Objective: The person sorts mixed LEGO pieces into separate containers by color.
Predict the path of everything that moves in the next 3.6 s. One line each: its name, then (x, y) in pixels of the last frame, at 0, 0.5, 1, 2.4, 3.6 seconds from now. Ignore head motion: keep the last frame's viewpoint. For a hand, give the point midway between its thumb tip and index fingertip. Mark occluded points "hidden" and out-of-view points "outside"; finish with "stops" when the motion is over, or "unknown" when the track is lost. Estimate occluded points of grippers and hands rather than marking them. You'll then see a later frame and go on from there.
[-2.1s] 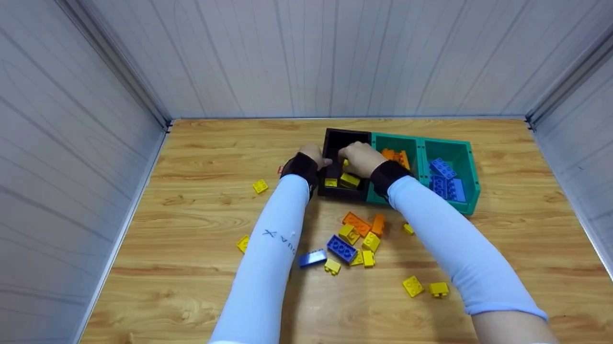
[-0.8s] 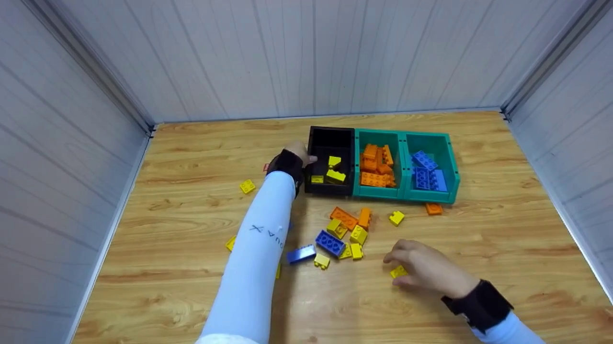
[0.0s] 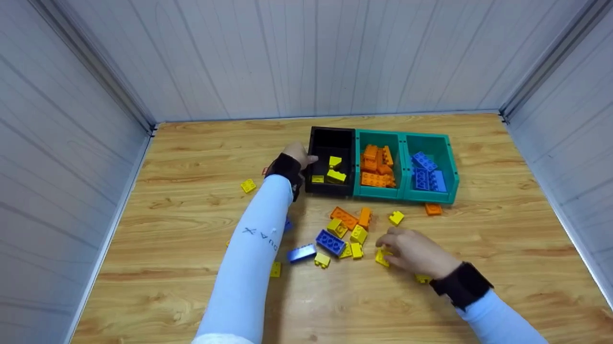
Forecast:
square yellow brick: (383, 257) (376, 229) (327, 172) (321, 177) hidden
small yellow brick: (397, 218) hidden hidden (397, 224) (333, 174)
left hand: (310, 159) (308, 164) (310, 163) (310, 172) (310, 168)
right hand: (379, 258) (369, 230) (324, 170) (388, 226) (327, 173)

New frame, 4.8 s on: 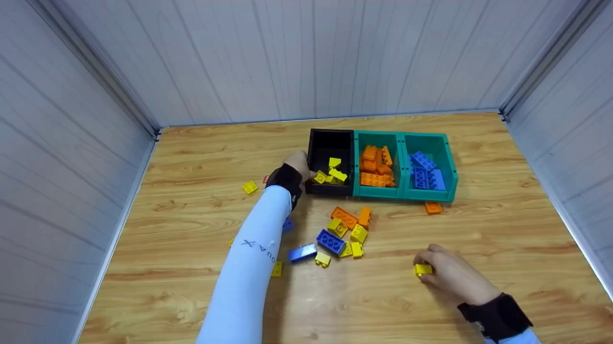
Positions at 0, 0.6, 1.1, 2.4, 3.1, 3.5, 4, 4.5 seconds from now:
small yellow brick: hidden (407, 239) (339, 172) (323, 156) stops
long blue brick: (287, 225) (287, 225) (287, 225) (287, 225) (287, 225) (287, 225) (296, 223) (391, 177)

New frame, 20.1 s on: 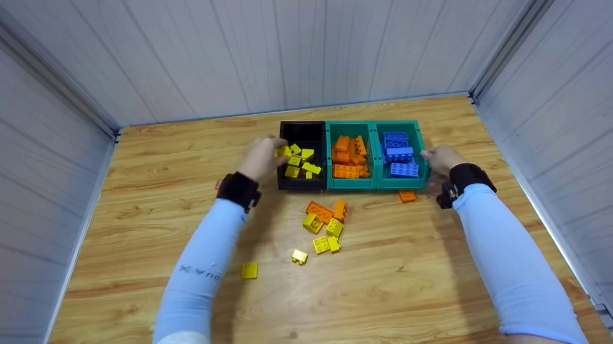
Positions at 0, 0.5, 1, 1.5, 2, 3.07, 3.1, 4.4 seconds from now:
square yellow brick: (283, 151) (295, 153) (307, 154) stops
square yellow brick: (249, 270) (249, 270) (249, 270) (249, 270) (249, 270) (279, 205) (281, 198) (291, 159)
left hand: (285, 151) (312, 150) (302, 157) (269, 213) (258, 253) (283, 206) (285, 200) (304, 208)

